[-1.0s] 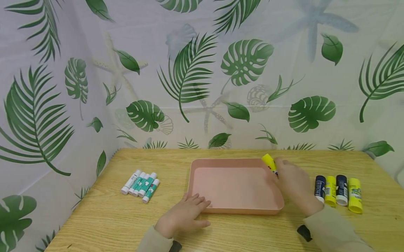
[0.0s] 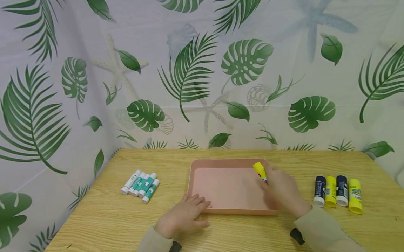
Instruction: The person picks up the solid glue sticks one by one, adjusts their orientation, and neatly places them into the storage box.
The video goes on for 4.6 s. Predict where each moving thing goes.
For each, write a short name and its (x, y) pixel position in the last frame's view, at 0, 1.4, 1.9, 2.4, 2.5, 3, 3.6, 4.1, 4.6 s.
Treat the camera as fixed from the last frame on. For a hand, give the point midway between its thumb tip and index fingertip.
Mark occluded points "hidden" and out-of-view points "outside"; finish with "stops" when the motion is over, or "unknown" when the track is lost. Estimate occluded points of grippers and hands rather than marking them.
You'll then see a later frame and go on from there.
yellow glue stick: (263, 175) (262, 188) (261, 189) (261, 189) (261, 189) (261, 190) (265, 192) (267, 192) (269, 192)
right hand: (261, 167) (264, 186) (263, 187) (263, 188) (262, 188) (261, 186) (264, 186) (266, 187) (267, 186)

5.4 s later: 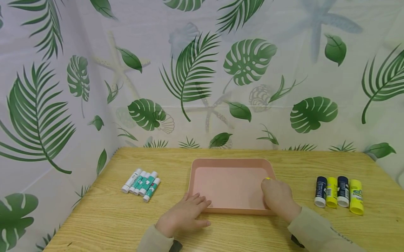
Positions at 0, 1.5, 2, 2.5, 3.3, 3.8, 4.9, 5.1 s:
right hand: (268, 185) (264, 180) (266, 174) (273, 174) (293, 174) (302, 177) (314, 182) (313, 183)

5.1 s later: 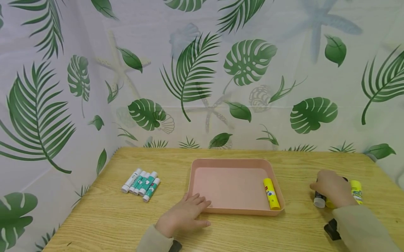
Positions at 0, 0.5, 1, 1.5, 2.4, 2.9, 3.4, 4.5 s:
navy glue stick with white base: (321, 193) (314, 190) (312, 189) (311, 188) (306, 179) (300, 172) (295, 168) (275, 168)
right hand: (313, 184) (310, 183) (307, 186) (306, 185) (303, 177) (297, 171) (295, 168) (277, 168)

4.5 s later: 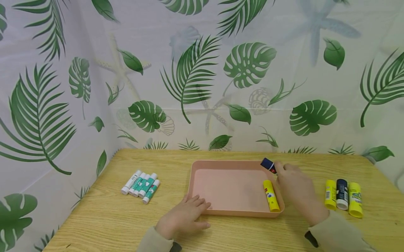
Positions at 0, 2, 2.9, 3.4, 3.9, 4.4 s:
navy glue stick with white base: (275, 170) (253, 188) (253, 194) stops
right hand: (277, 170) (257, 185) (257, 191) (257, 192) (256, 191) (254, 187)

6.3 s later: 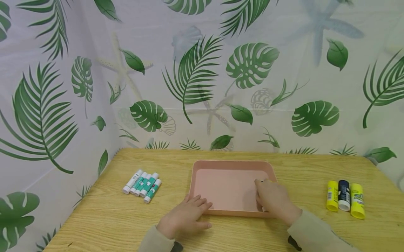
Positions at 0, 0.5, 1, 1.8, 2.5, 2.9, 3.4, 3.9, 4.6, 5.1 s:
right hand: (261, 188) (257, 179) (255, 173) (253, 170) (272, 172) (284, 173) (294, 175) (302, 172) (312, 168) (320, 176)

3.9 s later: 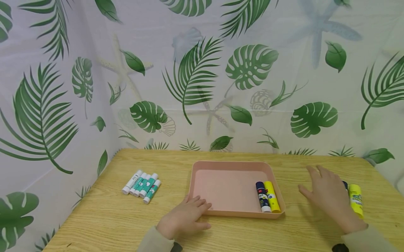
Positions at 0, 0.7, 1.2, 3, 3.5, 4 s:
yellow glue stick with barcode: (331, 197) (331, 197) (331, 197) hidden hidden (320, 190)
right hand: (301, 172) (311, 169) (318, 176) unknown

